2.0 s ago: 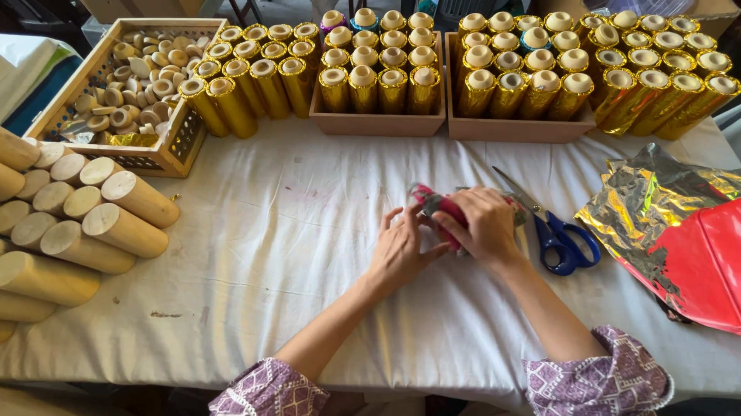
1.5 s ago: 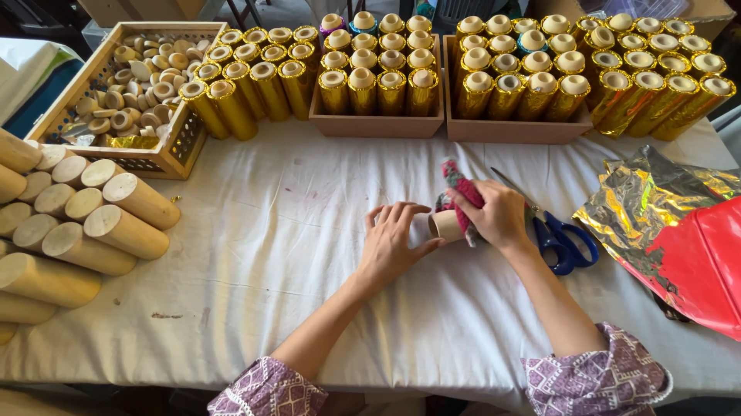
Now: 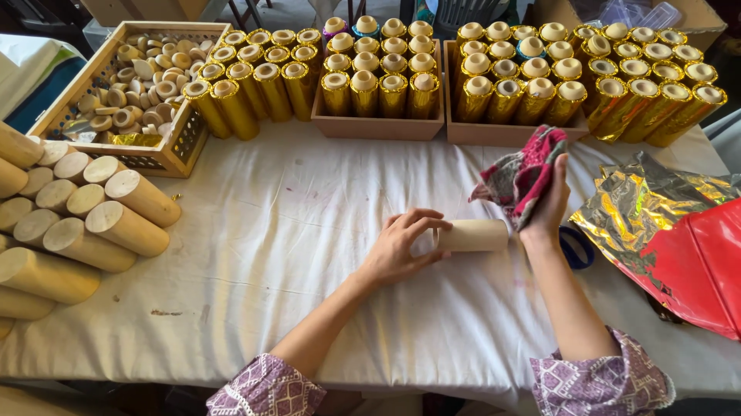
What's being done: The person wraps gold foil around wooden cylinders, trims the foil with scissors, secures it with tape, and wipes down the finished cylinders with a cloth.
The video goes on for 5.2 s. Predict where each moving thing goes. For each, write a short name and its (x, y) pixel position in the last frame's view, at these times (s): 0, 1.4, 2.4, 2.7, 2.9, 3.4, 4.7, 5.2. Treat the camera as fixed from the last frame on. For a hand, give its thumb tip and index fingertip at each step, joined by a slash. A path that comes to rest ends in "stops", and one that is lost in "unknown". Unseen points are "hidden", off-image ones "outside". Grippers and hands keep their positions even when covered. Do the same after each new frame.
red and grey cloth: (523, 177) (472, 194) (445, 219) (449, 213) (477, 199) (443, 220) (464, 203) (439, 215)
bare hollow wooden cylinder: (472, 236) (454, 230) (441, 227) (438, 226) (459, 229) hidden (451, 225) (452, 226)
left hand: (443, 254)/(446, 225) (449, 247)/(422, 213) (425, 239)/(418, 202) (436, 244)/(412, 197) (447, 252)/(436, 214) (437, 248)/(426, 217) (444, 243)/(431, 210) (432, 243)/(421, 207)
right hand: (561, 158)/(532, 156) (485, 178)/(474, 193) (433, 219)/(450, 190) (438, 209)/(459, 201) (462, 183)/(480, 193) (426, 218)/(449, 203) (449, 192)/(471, 200) (427, 224)/(454, 197)

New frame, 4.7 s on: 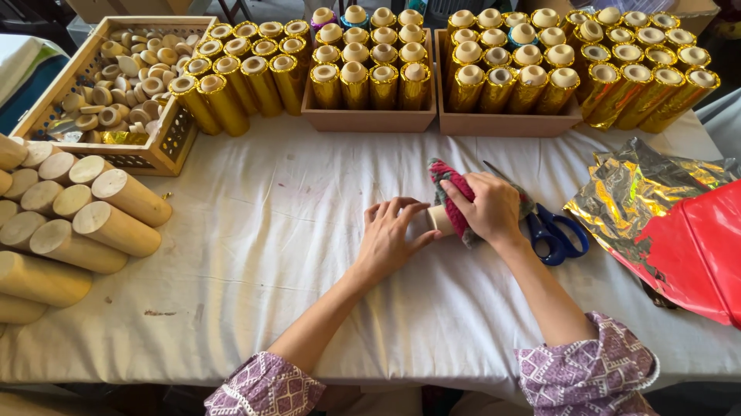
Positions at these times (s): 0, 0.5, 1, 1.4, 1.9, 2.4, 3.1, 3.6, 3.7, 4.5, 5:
red and grey cloth: (457, 196) (432, 209) (469, 185) (428, 208) (460, 195) (489, 180) (442, 204) (448, 202) (450, 201) (462, 197) (432, 213)
bare hollow wooden cylinder: (445, 218) (446, 219) (447, 220) (446, 221) (443, 222) (421, 224) (429, 224) (441, 222) stops
left hand: (438, 237)/(424, 205) (426, 238)/(414, 201) (440, 241)/(421, 208) (424, 241)/(416, 214) (443, 245)/(427, 209) (429, 230)/(406, 193) (433, 236)/(409, 184) (432, 238)/(412, 195) (436, 243)/(418, 201) (428, 237)/(419, 204) (425, 232)/(411, 204)
right hand: (442, 185)/(464, 193) (420, 218)/(447, 191) (456, 174)/(467, 178) (410, 220)/(431, 198) (449, 184)/(461, 188) (513, 159)/(493, 173) (451, 200)/(455, 187) (434, 202)/(461, 194) (436, 194)/(464, 195) (450, 188)/(471, 186) (420, 215)/(441, 196)

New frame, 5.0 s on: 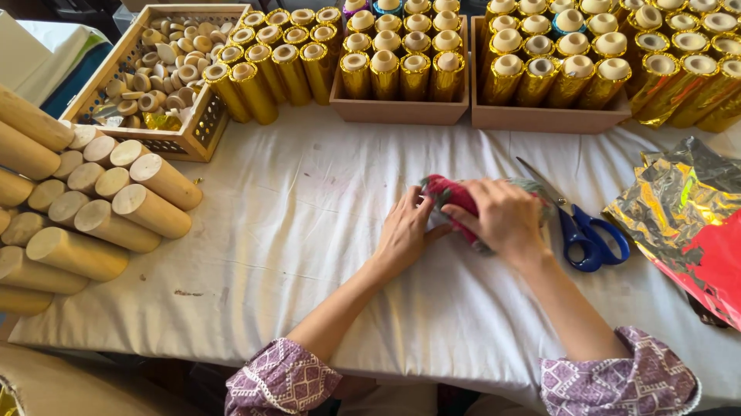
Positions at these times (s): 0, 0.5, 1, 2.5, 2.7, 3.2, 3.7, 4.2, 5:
red and grey cloth: (459, 206) (489, 186) (473, 197) (460, 210) (479, 200) (480, 196) (468, 205) (490, 188) (476, 197)
bare hollow wooden cylinder: (472, 216) (473, 220) (462, 213) hidden (467, 221) (467, 224) (475, 229) (484, 233) (492, 224)
left hand: (451, 225)/(437, 196) (463, 241)/(457, 200) (459, 231)/(448, 194) (455, 236)/(440, 208) (462, 231)/(451, 209) (466, 245)/(460, 208) (452, 224)/(440, 210) (467, 251)/(459, 220) (450, 216)/(443, 205)
right hand: (446, 208)/(470, 188) (474, 183)/(500, 188) (462, 195)/(489, 190) (447, 224)/(473, 199) (465, 192)/(490, 194) (470, 190)/(491, 186) (453, 234)/(476, 188) (480, 179)/(500, 185) (461, 215)/(481, 174)

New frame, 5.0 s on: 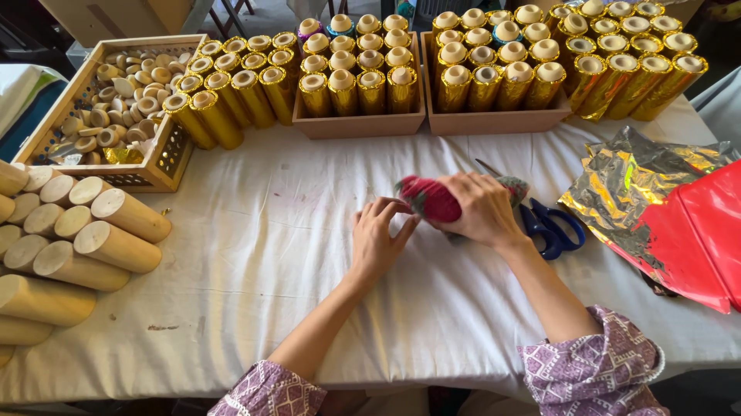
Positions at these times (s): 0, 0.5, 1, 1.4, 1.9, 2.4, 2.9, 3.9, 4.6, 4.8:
red and grey cloth: (440, 200) (481, 173) (497, 176) (428, 215) (472, 173) (413, 216) (452, 174) (467, 169) (438, 175) (441, 176)
bare hollow wooden cylinder: (458, 223) (462, 217) (453, 215) (454, 219) (454, 224) (450, 222) (445, 220) (451, 222) (427, 219) (435, 220)
left hand: (418, 221)/(410, 211) (451, 256)/(440, 216) (441, 237)/(428, 209) (429, 245)/(418, 222) (430, 248)/(429, 215) (416, 236)/(408, 202) (431, 238)/(417, 211) (436, 242)/(421, 209) (407, 212)/(396, 195) (430, 233)/(406, 194)
right hand: (428, 218)/(442, 178) (489, 165)/(486, 155) (492, 179)/(490, 180) (419, 237)/(433, 204) (455, 172)/(464, 175) (405, 238)/(414, 203) (436, 187)/(451, 185) (451, 177)/(465, 176) (412, 222)/(420, 192) (425, 212)/(424, 192)

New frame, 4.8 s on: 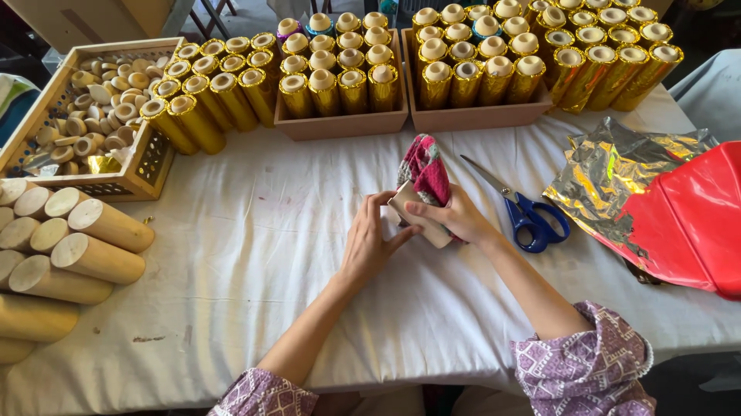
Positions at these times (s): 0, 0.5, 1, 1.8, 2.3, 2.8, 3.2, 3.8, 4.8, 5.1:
red and grey cloth: (426, 172) (431, 181) (394, 199) (459, 163) (495, 152) (423, 190) (439, 182) (406, 206) (421, 196) (407, 202)
bare hollow wooden cylinder: (421, 216) (422, 229) (412, 224) (395, 216) (430, 207) (413, 216) (423, 213) hidden hidden hidden
left hand: (417, 230)/(391, 191) (418, 232)/(403, 194) (383, 213)/(382, 194) (413, 225)/(369, 198) (413, 234)/(390, 183) (410, 235)/(389, 195) (414, 229)/(399, 199) (402, 234)/(388, 199) (410, 238)/(395, 198) (401, 239)/(383, 190)
right hand: (410, 208)/(410, 188) (410, 202)/(428, 201) (386, 227)/(406, 190) (466, 160)/(457, 171) (482, 171)/(483, 162) (417, 197)/(435, 185) (430, 177)/(444, 178) (400, 221)/(419, 192) (410, 204)/(438, 192) (396, 214)/(425, 199)

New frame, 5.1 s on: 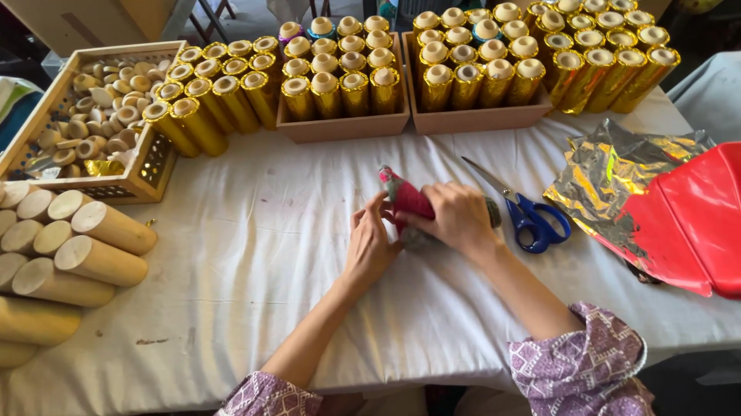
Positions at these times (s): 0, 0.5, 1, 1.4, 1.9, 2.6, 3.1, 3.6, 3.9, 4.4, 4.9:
red and grey cloth: (410, 202) (444, 181) (407, 205) (455, 171) (433, 180) (192, 190) (183, 208) stops
bare hollow wooden cylinder: hidden (442, 232) (441, 226) (441, 221) (436, 218) (429, 213) (432, 206) (428, 216) (431, 204) hidden hidden
left hand: (404, 239)/(386, 191) (433, 247)/(419, 218) (414, 240)/(384, 202) (426, 247)/(405, 212) (421, 243)/(395, 197) (206, 193)/(146, 198) (267, 174)/(222, 169) (274, 175)/(234, 168) (277, 176)/(238, 169) (275, 175)/(236, 170) (349, 205)/(317, 197)
right hand: (399, 214)/(427, 199) (435, 180)/(451, 186) (395, 229)/(420, 199) (442, 162)/(444, 173) (453, 204)/(457, 169) (407, 227)/(417, 178) (416, 221)/(426, 167) (407, 224)/(418, 181) (411, 209)/(428, 173) (406, 241)/(409, 165) (406, 243)/(405, 179)

